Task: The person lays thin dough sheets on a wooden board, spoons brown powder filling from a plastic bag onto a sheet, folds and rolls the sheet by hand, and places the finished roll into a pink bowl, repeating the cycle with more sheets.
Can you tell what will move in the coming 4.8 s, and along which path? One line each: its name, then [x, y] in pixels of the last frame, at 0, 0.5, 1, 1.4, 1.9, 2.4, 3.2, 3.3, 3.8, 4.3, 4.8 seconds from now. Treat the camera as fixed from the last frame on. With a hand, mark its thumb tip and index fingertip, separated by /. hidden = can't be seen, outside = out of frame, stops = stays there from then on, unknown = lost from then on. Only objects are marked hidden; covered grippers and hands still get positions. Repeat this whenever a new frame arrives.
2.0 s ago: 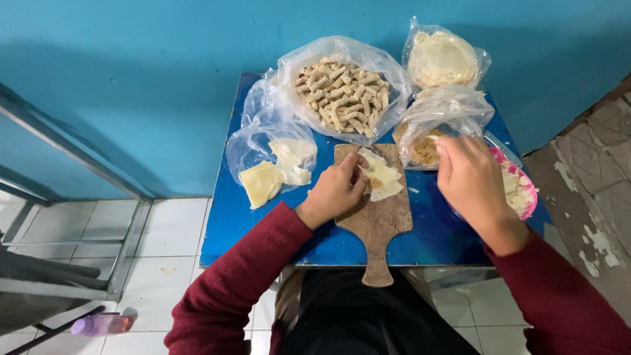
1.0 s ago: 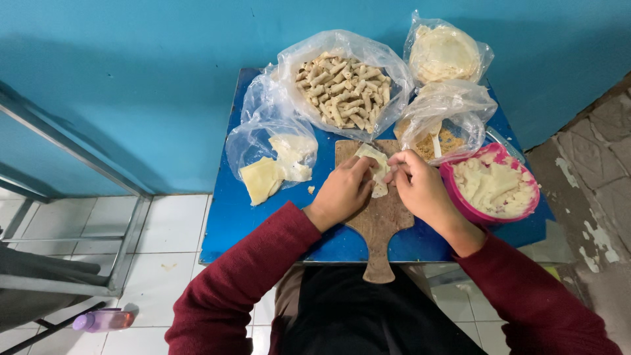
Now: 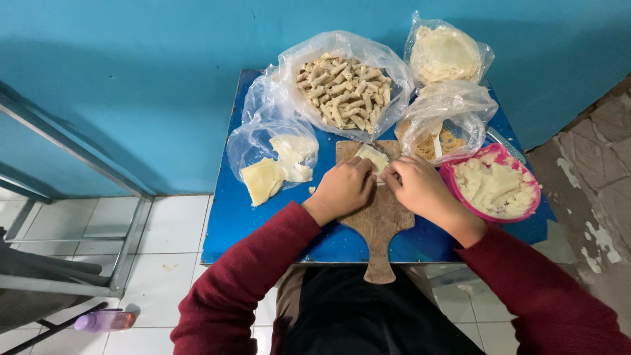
white plastic spoon: [437, 144] [437, 144] [437, 144] [437, 144] [437, 144] [437, 144] [437, 144] [437, 144] [437, 144] [433, 138] [439, 131]
thin dough sheet: [379, 173] [375, 170] [375, 171] [375, 171] [373, 171] [372, 168] [379, 168] [381, 179] [329, 62] hidden hidden
thin dough sheet: hidden hidden hidden hidden hidden hidden hidden [369, 161] [369, 161] [374, 167] [392, 167]
left hand: [373, 177]/[368, 173] [371, 179]/[370, 173] [366, 169]/[368, 166] [371, 176]/[368, 170] [367, 171]/[365, 168] [366, 168]/[366, 162] [377, 177]/[382, 154] [378, 185]/[385, 174] [345, 99]/[345, 70] [362, 161]/[355, 156] [382, 156]/[377, 140]
right hand: [383, 179]/[390, 176] [381, 180]/[383, 174] [380, 170]/[381, 164] [380, 174]/[382, 169] [379, 173]/[381, 168] [382, 171]/[376, 165] [391, 167]/[386, 148] [399, 176]/[393, 155] [400, 192]/[399, 171] [429, 150]/[446, 149] [449, 133]/[453, 137]

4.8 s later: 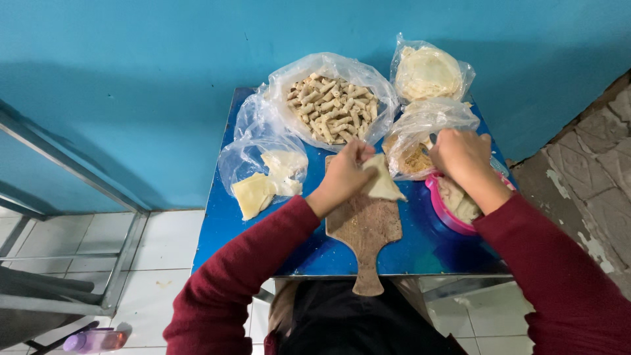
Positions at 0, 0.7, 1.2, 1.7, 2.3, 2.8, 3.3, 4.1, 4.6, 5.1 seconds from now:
white plastic spoon: [429, 145] [437, 146] [435, 151] [453, 149] [397, 191] [376, 205] [435, 148] [426, 160] stops
thin dough sheet: [382, 180] [365, 198] [364, 198] [363, 197] [360, 198] [361, 197] [372, 202] [369, 198] [366, 197] [366, 193]
left hand: [374, 170]/[369, 154] [352, 192]/[348, 169] [350, 195]/[347, 190] [354, 207]/[339, 201] [352, 211]/[334, 204] [349, 204]/[338, 200] [363, 197]/[362, 187] [364, 201]/[365, 194] [361, 210]/[363, 205] [363, 214]/[361, 203]
right hand: [439, 147]/[443, 150] [450, 139]/[447, 142] [450, 146]/[449, 146] [479, 146]/[479, 147] [421, 186]/[418, 183] [400, 224]/[391, 209] [447, 163]/[448, 151] [385, 202]/[385, 193] [381, 212]/[377, 197] [378, 205]/[379, 200]

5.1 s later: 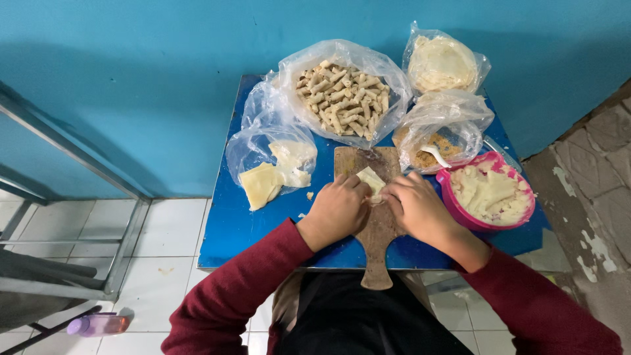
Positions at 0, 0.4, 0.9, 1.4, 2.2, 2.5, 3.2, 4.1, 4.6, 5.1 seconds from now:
thin dough sheet: [374, 186] [371, 185] [368, 181] [367, 175] [366, 177] [365, 175] [366, 158] hidden hidden hidden
left hand: [368, 207]/[366, 196] [366, 191]/[362, 190] [363, 199]/[360, 192] [361, 178]/[361, 175] [358, 180]/[358, 177] [356, 180]/[355, 174] [358, 177]/[349, 161] [327, 103]/[313, 87] [340, 175]/[331, 144] [342, 173]/[337, 148]
right hand: [384, 198]/[384, 193] [376, 196]/[384, 192] [373, 201]/[375, 193] [373, 183]/[375, 179] [371, 179]/[372, 177] [369, 179]/[370, 176] [377, 160]/[373, 148] [370, 177]/[378, 147] [379, 208]/[379, 179] [391, 205]/[394, 181]

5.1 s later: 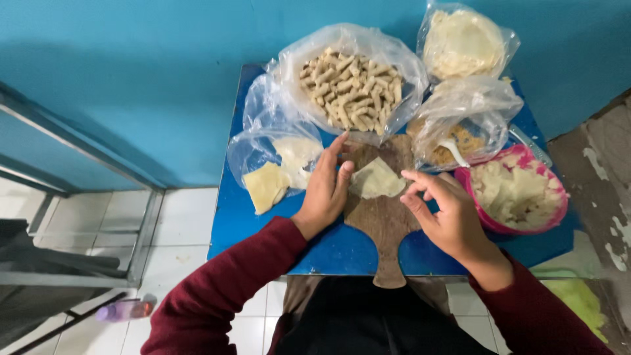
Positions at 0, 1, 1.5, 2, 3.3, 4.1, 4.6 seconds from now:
white plastic spoon: [456, 152] [456, 152] [456, 152] [456, 152] [456, 125] [413, 166] [389, 180]
thin dough sheet: [378, 179] [373, 193] [379, 185] [378, 181] stops
left hand: [350, 165]/[344, 137] [352, 199]/[354, 183] [355, 185]/[358, 177] [351, 176]/[357, 169] [356, 169]/[357, 164] [363, 181]/[351, 178] [364, 184]/[357, 177]
right hand: [403, 198]/[406, 173] [390, 226]/[393, 211] [393, 212]/[398, 201] [438, 190]/[437, 176] [465, 112]/[459, 115] [435, 156]/[425, 155] [413, 190]/[403, 178]

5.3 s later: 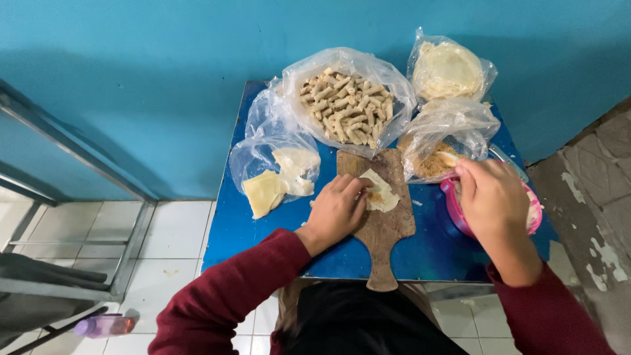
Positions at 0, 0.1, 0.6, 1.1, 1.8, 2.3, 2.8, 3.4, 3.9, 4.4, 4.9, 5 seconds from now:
thin dough sheet: [379, 192] [381, 192] [381, 192] [377, 191] [372, 186] [371, 183] [370, 184] [369, 181] [368, 177] [364, 172] [398, 199] [374, 127]
left hand: [364, 197]/[368, 187] [370, 198]/[373, 187] [373, 198]/[383, 185] [369, 201]/[377, 187] [370, 208]/[368, 194] [363, 192]/[362, 189] [359, 193]/[360, 191] [359, 192]/[359, 185] [355, 189]/[355, 180] [361, 187]/[349, 175] [363, 186]/[354, 183] [362, 184]/[353, 183]
right hand: [458, 167]/[455, 157] [450, 172]/[446, 155] [396, 200]/[401, 196] [395, 200]/[388, 185] [382, 196]/[381, 194] [374, 195]/[377, 189] [375, 191]/[377, 189] [379, 186]/[377, 185] [372, 180]/[375, 177] [371, 179]/[371, 169] [402, 173]/[398, 165] [382, 146]/[395, 118]

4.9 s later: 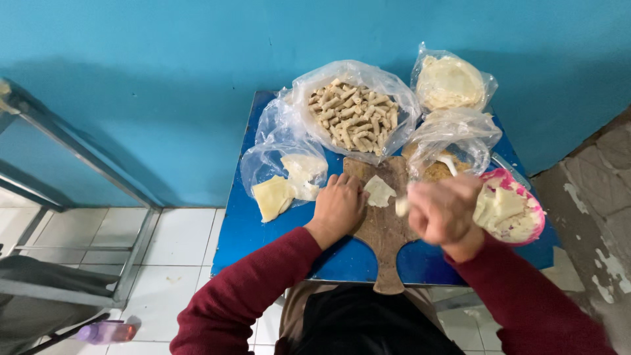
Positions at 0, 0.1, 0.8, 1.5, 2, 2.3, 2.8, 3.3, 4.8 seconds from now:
white plastic spoon: [450, 165] [448, 164] [440, 160] [459, 164] [405, 184] [380, 190] [435, 168] [453, 170] [453, 170]
thin dough sheet: [402, 206] [378, 137] hidden hidden hidden hidden hidden hidden hidden
left hand: [367, 194]/[358, 191] [366, 192]/[357, 191] [368, 193]/[368, 189] [360, 198]/[362, 193] [357, 196]/[361, 178] [358, 195]/[358, 172] [365, 193]/[366, 170] [367, 198]/[372, 172] [366, 196]/[363, 184]
right hand: [406, 181]/[402, 173] [386, 155]/[399, 129] [450, 168]/[453, 170] [475, 160]/[467, 162] [420, 175]/[416, 177] [398, 207]/[391, 191] [452, 171]/[443, 159] [384, 197]/[389, 193] [382, 189]/[383, 174]

